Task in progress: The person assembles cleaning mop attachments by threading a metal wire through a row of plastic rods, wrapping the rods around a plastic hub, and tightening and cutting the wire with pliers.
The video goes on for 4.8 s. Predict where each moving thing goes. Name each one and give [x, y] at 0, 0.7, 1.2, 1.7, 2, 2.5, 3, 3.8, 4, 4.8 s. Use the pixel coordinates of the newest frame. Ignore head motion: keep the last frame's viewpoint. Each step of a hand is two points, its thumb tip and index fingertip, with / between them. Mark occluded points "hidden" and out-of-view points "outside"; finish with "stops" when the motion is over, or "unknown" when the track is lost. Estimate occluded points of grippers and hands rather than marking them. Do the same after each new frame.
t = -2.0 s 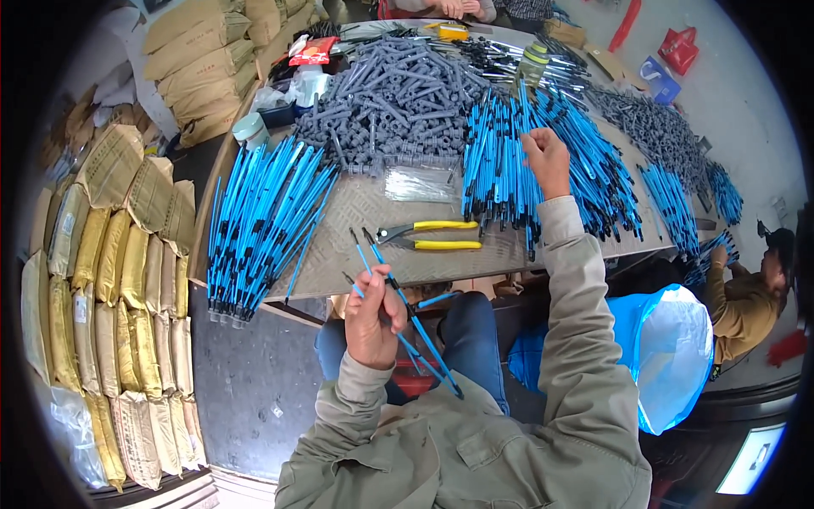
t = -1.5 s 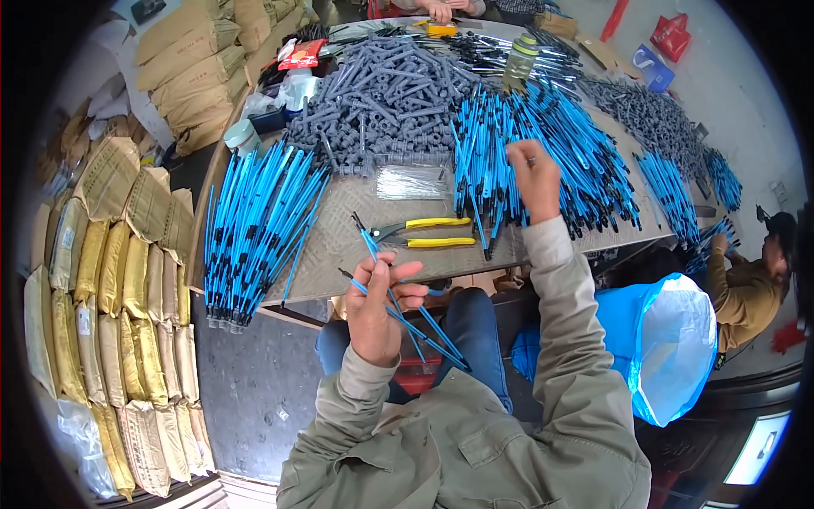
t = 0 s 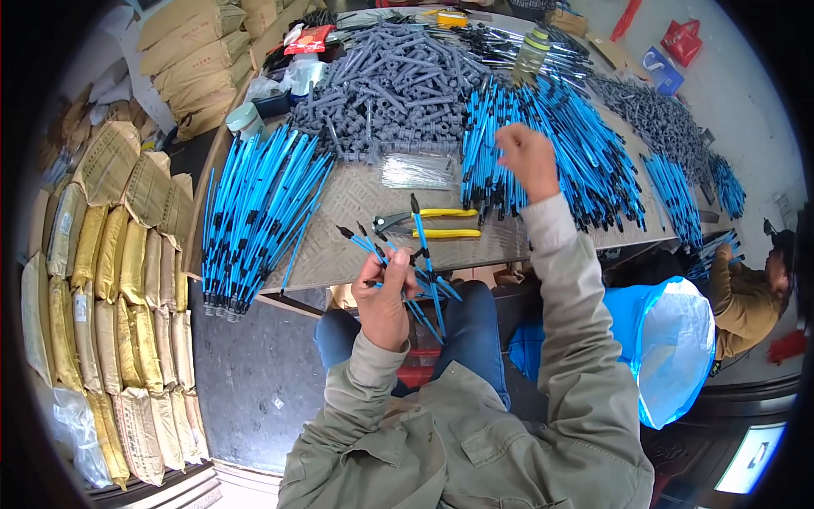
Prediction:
bundle of blue plastic rods: [399, 275] [383, 290] [381, 307] [414, 305] [451, 301] [407, 270] [379, 280] [410, 301] [424, 298] [389, 306]
blue rod with black tips: hidden hidden hidden [572, 104] [568, 131] [579, 216] [386, 250] hidden hidden hidden
blue rod with black tips: hidden hidden hidden hidden hidden hidden hidden [542, 235] [530, 297] [391, 272]
left hand: [401, 256]/[401, 251] [371, 253]/[376, 259] [370, 272]/[376, 269] [408, 276]/[427, 277] [452, 277]/[471, 281] [400, 242]/[422, 234] [378, 261]/[377, 244] [418, 278]/[435, 276] [427, 269]/[442, 265] [389, 284]/[398, 277]
right hand: [494, 142]/[492, 145] [409, 311]/[411, 310] [501, 138]/[518, 139] [556, 122]/[563, 117] [565, 139]/[576, 131] [577, 235]/[582, 218] [494, 213]/[490, 202] [551, 193]/[557, 201] [532, 285]/[539, 286] [503, 149]/[513, 151]

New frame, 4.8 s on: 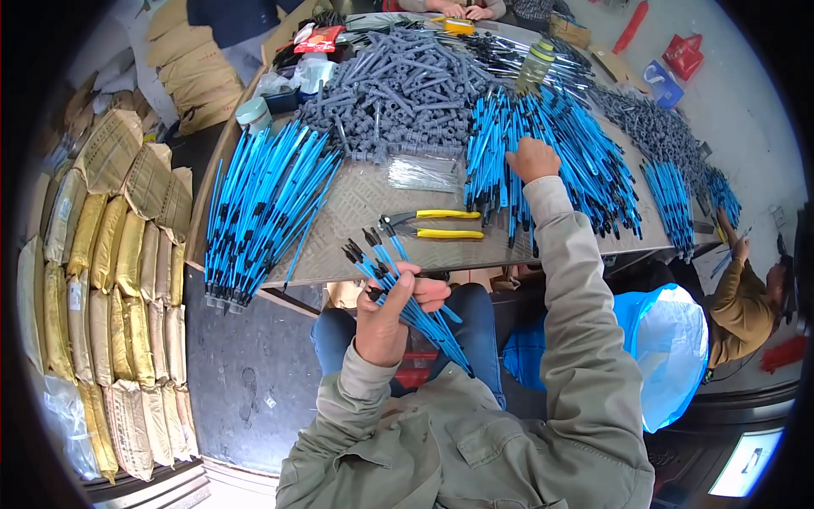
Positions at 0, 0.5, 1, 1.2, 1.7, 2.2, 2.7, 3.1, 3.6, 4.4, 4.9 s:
bundle of blue plastic rods: [404, 295] [414, 295] [419, 296] [411, 301] [424, 296] [394, 287] [403, 274] [422, 299] [432, 281] [397, 291] [401, 262]
blue rod with black tips: [515, 185] [500, 210] [505, 209] [507, 212] [522, 172] [474, 251] [442, 257] [456, 285] hidden hidden hidden
blue rod with black tips: hidden hidden hidden hidden hidden hidden hidden hidden hidden [483, 207] [459, 221]
left hand: [406, 273]/[414, 266] [411, 269]/[425, 269] [415, 270]/[429, 268] [413, 274]/[426, 272] [428, 271]/[437, 269] [396, 261]/[406, 251] [422, 263]/[408, 245] [440, 285]/[425, 262] [434, 275]/[427, 253] [392, 263]/[393, 257] [390, 225]/[393, 217]
right hand: [512, 150]/[521, 153] [495, 176]/[497, 179] [508, 172]/[517, 165] [508, 176]/[515, 171] [522, 148]/[518, 143] [490, 246]/[479, 232] [443, 285]/[442, 269] [447, 305]/[451, 282] [498, 262]/[502, 242] [508, 282]/[497, 279] [518, 289]/[504, 285]

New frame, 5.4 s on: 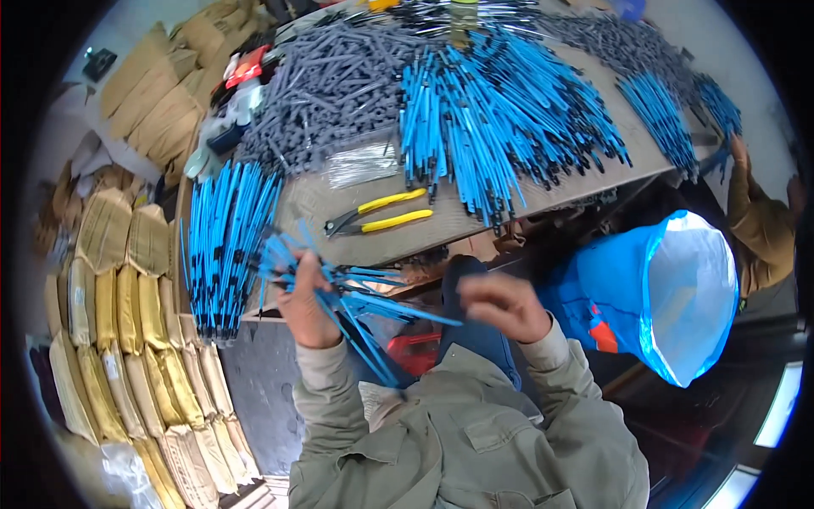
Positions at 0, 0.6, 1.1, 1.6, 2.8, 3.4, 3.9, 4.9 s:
bundle of blue plastic rods: [333, 295] [326, 308] [315, 338] [319, 343] [306, 339] [326, 357] [339, 364] [323, 409]
blue rod with black tips: hidden hidden [453, 100] [447, 65] [313, 314] hidden hidden hidden
left hand: [305, 259]/[302, 257] [307, 302]/[312, 287] [339, 342]/[345, 331] [340, 347]/[347, 333] [313, 344]/[308, 329] [356, 366]/[350, 349] [373, 374]/[371, 366] [356, 422]/[353, 399]
right hand: [473, 316]/[465, 293] [459, 161]/[472, 118] [437, 85]/[447, 82] [432, 56]/[442, 52] [363, 345]/[359, 324] [332, 366]/[323, 357] [326, 381]/[318, 369] [347, 275]/[334, 239]

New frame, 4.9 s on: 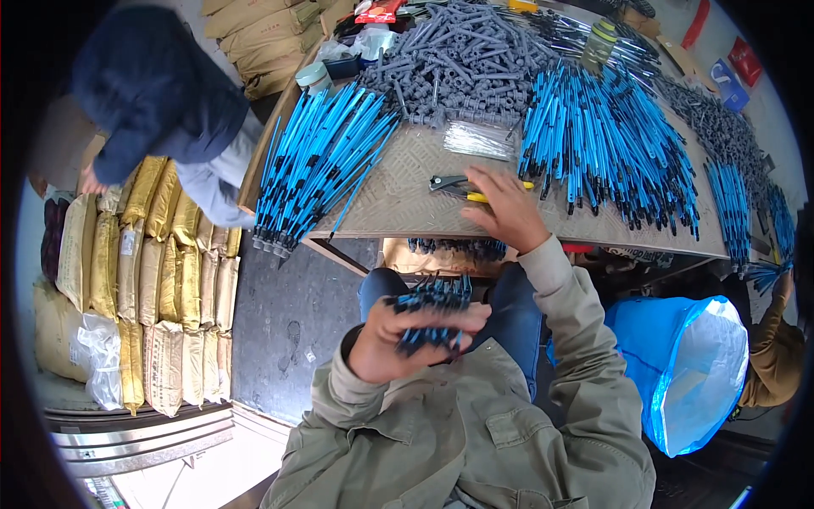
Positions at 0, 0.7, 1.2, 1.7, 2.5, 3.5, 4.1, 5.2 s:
bundle of blue plastic rods: [430, 316] [412, 268] [351, 355] [389, 396] [415, 366] [427, 211] [440, 207] [456, 199]
thin metal wire: hidden hidden hidden hidden hidden hidden [466, 152] [489, 182]
left hand: [457, 341]/[473, 312] [441, 284]/[449, 256] [447, 357]/[462, 308] [168, 403]/[178, 384] [408, 352]/[432, 332] [436, 218]/[452, 210] [450, 222]/[459, 211] [462, 216]/[472, 204]
right hand: [474, 208]/[474, 173] [470, 302]/[401, 315] [486, 375]/[425, 318] [498, 378]/[439, 284] [453, 367]/[417, 290] [479, 127]/[484, 128] [480, 166]/[475, 156] [513, 195]/[503, 169]

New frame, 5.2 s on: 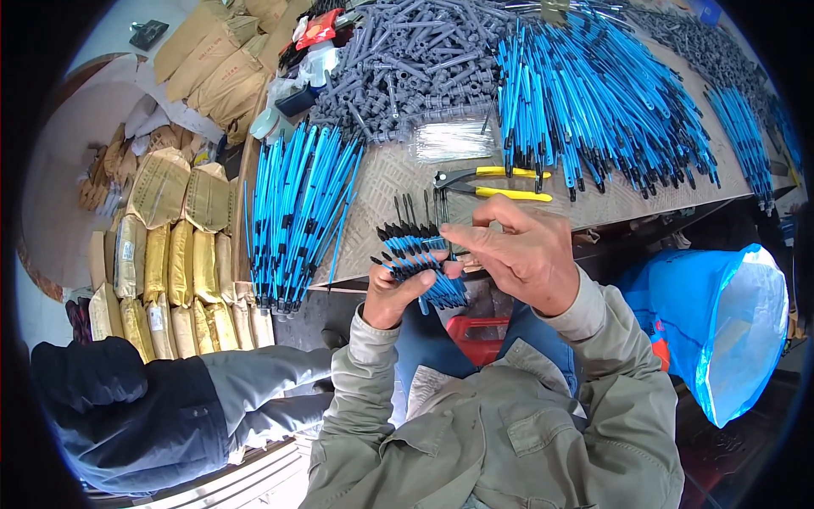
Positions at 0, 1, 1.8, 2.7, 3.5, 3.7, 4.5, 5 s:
thin metal wire: [443, 248] [436, 251] [426, 256] [420, 258] [416, 255] [414, 256] [418, 257] [410, 264]
left hand: [433, 276]/[443, 256] [430, 277]/[439, 255] [428, 279]/[437, 256] [416, 274]/[431, 257] [386, 265]/[418, 254] [378, 265]/[414, 254] [395, 261]/[417, 271] [392, 272]/[413, 260]
right hand: [478, 251]/[454, 230] [472, 258]/[449, 235] [464, 259]/[438, 239] [453, 253]/[438, 242] [455, 260]/[435, 249] [448, 262]/[431, 250] [461, 263]/[442, 250] [445, 264]/[432, 255]

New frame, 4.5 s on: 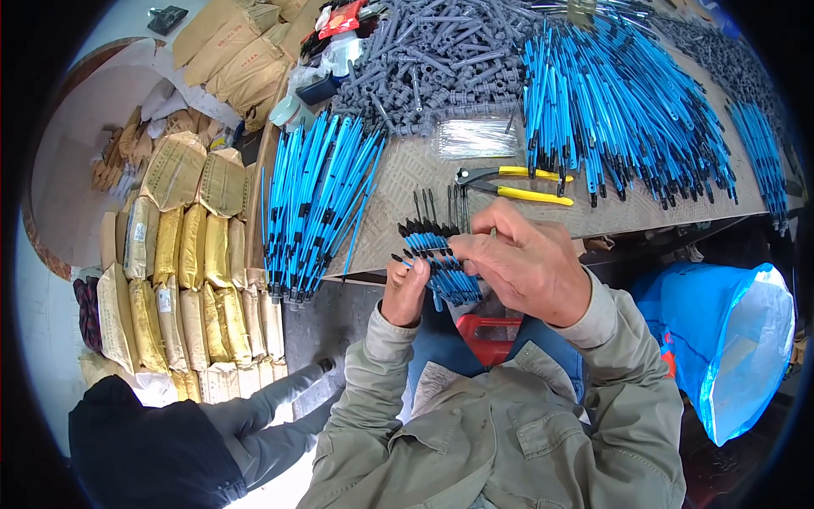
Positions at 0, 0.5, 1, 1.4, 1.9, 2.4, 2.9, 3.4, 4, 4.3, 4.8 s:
bundle of blue plastic rods: [436, 257] [436, 259] [433, 260] [430, 262] [429, 273] [425, 268] [421, 270] [430, 253] [430, 252] [425, 255] [425, 259]
thin metal wire: [441, 252] [433, 258] [426, 260] [416, 261] [413, 266] [418, 263] [414, 264] [419, 249] [420, 249] [415, 250] [414, 252]
thin metal wire: hidden hidden hidden hidden hidden hidden [447, 139] [453, 213] [449, 213] [440, 216] [435, 228]
left hand: [415, 255]/[437, 266] [411, 266]/[432, 255] [387, 265]/[440, 255] [374, 258]/[434, 246] [396, 261]/[442, 252] [442, 302]/[452, 274] [441, 291]/[451, 275] [451, 275]/[459, 260] [449, 275]/[457, 258] [445, 278]/[453, 261] [442, 283]/[450, 268]
right hand: [484, 260]/[466, 247] [468, 261]/[457, 251] [457, 261]/[448, 251] [453, 259]/[435, 250] [438, 263]/[418, 253] [461, 135]/[464, 131] [458, 130]/[462, 133] [487, 217]/[467, 206] [479, 218]/[465, 208] [470, 219]/[459, 213] [453, 228]/[444, 221]

